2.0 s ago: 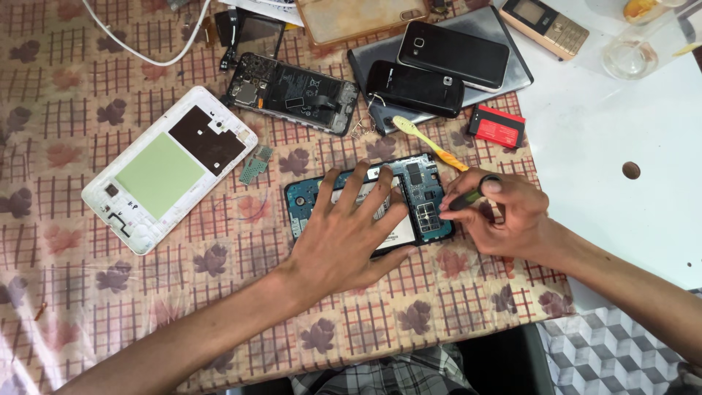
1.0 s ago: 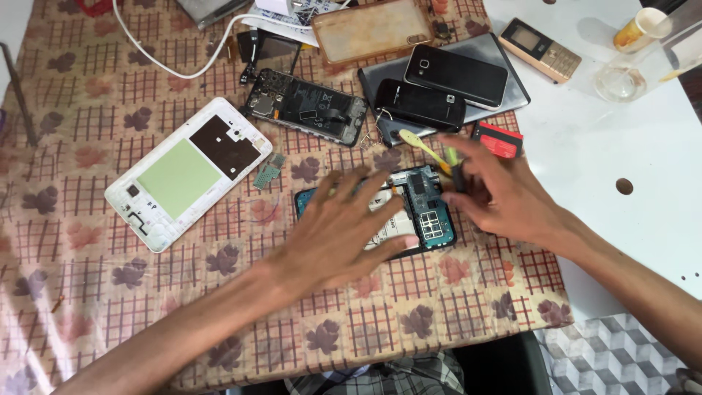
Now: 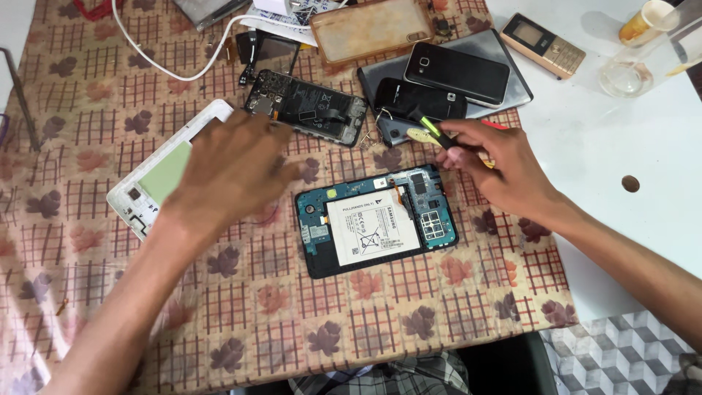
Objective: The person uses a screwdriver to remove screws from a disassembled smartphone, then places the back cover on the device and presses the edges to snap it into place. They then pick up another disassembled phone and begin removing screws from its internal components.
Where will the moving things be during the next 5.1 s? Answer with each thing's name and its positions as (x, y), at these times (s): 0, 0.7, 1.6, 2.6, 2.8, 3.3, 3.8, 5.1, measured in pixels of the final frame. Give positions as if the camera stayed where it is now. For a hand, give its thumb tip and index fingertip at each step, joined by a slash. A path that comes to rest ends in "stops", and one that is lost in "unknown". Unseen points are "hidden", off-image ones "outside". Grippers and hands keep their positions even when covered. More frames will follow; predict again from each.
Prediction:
black and green screwdriver: (441, 137) (463, 134) (346, 122) (409, 120) (413, 120) (418, 116) (423, 120) (427, 121)
left hand: (298, 166)/(276, 145) (301, 178)/(294, 160) (307, 231)/(294, 197) (353, 205)/(365, 168) (377, 206)/(383, 165) (374, 189)/(378, 181) (372, 184)/(376, 184) (375, 183)/(379, 186)
right hand: (454, 155)/(442, 123) (460, 153)/(469, 110) (341, 139)/(362, 83) (396, 135)/(438, 66) (404, 136)/(444, 72) (409, 130)/(450, 66) (409, 137)/(464, 79) (412, 136)/(469, 83)

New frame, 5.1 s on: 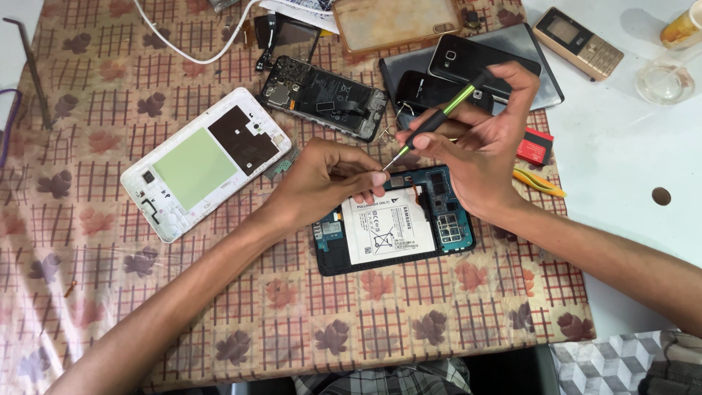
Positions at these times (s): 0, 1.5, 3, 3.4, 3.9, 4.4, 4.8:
black and green screwdriver: (435, 120) (439, 119) (392, 108) (321, 134) (322, 146) (319, 154) (325, 139)
left hand: (381, 180)/(385, 183) (385, 178)/(388, 178) (411, 316)/(421, 229) (402, 333)/(409, 242) stops
right hand: (420, 135)/(480, 82) (422, 136)/(485, 84) (378, 129)/(430, 63) (318, 155)/(339, 97) (320, 168)/(336, 115) (318, 175)/(330, 123) (321, 157)/(344, 88)

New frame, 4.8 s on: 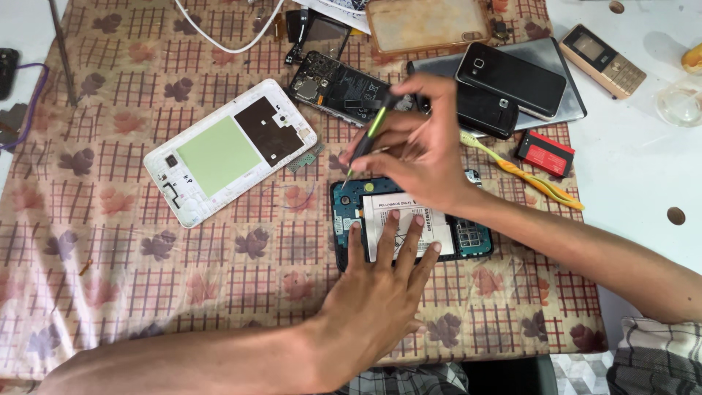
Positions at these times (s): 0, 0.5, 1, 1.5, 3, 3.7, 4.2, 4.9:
black and green screwdriver: (369, 136) (449, 84) (456, 85) (459, 86) (461, 94) (454, 102) (438, 108) (429, 126)
left hand: (426, 330)/(437, 243) (400, 172)/(395, 138) (403, 164)/(407, 154) (406, 160)/(405, 159) (401, 162)/(400, 159) (389, 144)/(378, 93) (348, 230)/(343, 209) (375, 199)/(381, 181)
right hand: (361, 154)/(396, 87) (433, 102)/(498, 38) (440, 104)/(505, 41) (444, 106)/(507, 44) (438, 114)/(510, 54) (435, 121)/(499, 65) (417, 129)/(477, 72) (416, 142)/(469, 73)

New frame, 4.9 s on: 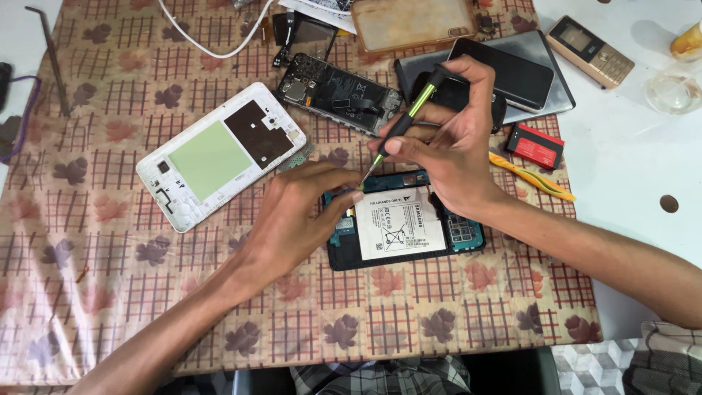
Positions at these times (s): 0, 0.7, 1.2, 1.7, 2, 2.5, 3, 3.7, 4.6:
black and green screwdriver: (404, 123) (412, 119) (412, 120) (413, 123) (414, 126) (410, 131) (410, 129) (362, 122) (347, 131)
left hand: (355, 196)/(360, 179) (355, 190)/(362, 186) (357, 190)/(366, 187) (360, 192)/(369, 189) (361, 193)/(370, 189) (361, 194)/(366, 188) (362, 198)/(360, 162) (331, 262)/(327, 206) (330, 262)/(321, 209)
right hand: (391, 139)/(439, 69) (395, 139)/(452, 76) (394, 139)/(450, 77) (395, 142)/(456, 83) (395, 147)/(456, 85) (393, 147)/(451, 93) (396, 145)/(452, 90) (354, 137)/(394, 81) (343, 142)/(369, 89)

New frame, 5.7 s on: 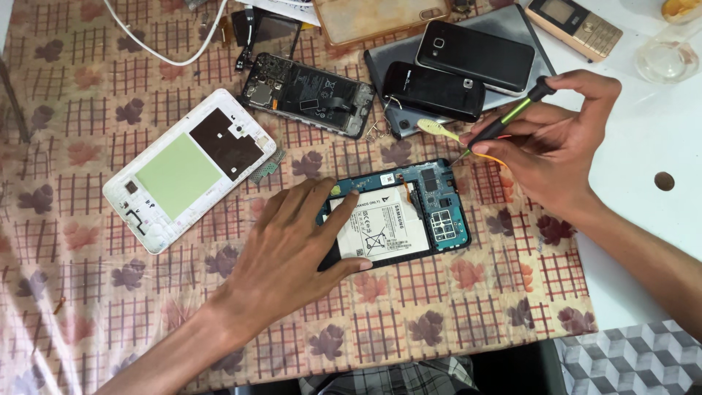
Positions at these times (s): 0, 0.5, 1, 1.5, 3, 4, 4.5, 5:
black and green screwdriver: (500, 123) (499, 137) (490, 155) (482, 169) (471, 190) (489, 179) (491, 188) (492, 194)
left hand: (366, 265)/(348, 191) (368, 278)/(361, 183) (367, 274)/(361, 188) (361, 277)/(357, 192) (380, 270)/(377, 201) (429, 252)/(433, 247) stops
right hand: (485, 134)/(548, 91) (486, 150)/(548, 99) (478, 170)/(536, 114) (474, 183)/(522, 118) (465, 205)/(503, 139) (473, 193)/(535, 129) (474, 201)/(542, 143) (474, 208)/(540, 149)

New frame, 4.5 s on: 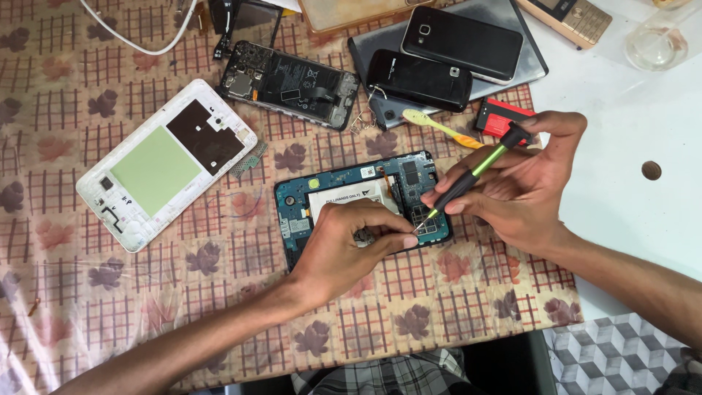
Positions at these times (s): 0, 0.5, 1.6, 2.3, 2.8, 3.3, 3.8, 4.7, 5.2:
black and green screwdriver: (469, 178) (470, 184) (473, 183) (485, 179) (489, 181) (490, 197) (488, 195) (461, 206) (459, 207)
left hand: (409, 243)/(411, 234) (408, 240)/(411, 237) (406, 247)/(410, 237) (409, 240)/(411, 230) (408, 241)/(410, 232) (408, 240)/(409, 235) (415, 247)/(416, 237) (408, 263)/(393, 184) (404, 260)/(393, 184)
right hand: (453, 191)/(518, 131) (453, 198)/(516, 138) (457, 198)/(521, 137) (463, 190)/(547, 134) (472, 182)/(549, 134) (474, 204)/(552, 157) (470, 203)/(556, 157) (453, 218)/(499, 166) (457, 222)/(493, 168)

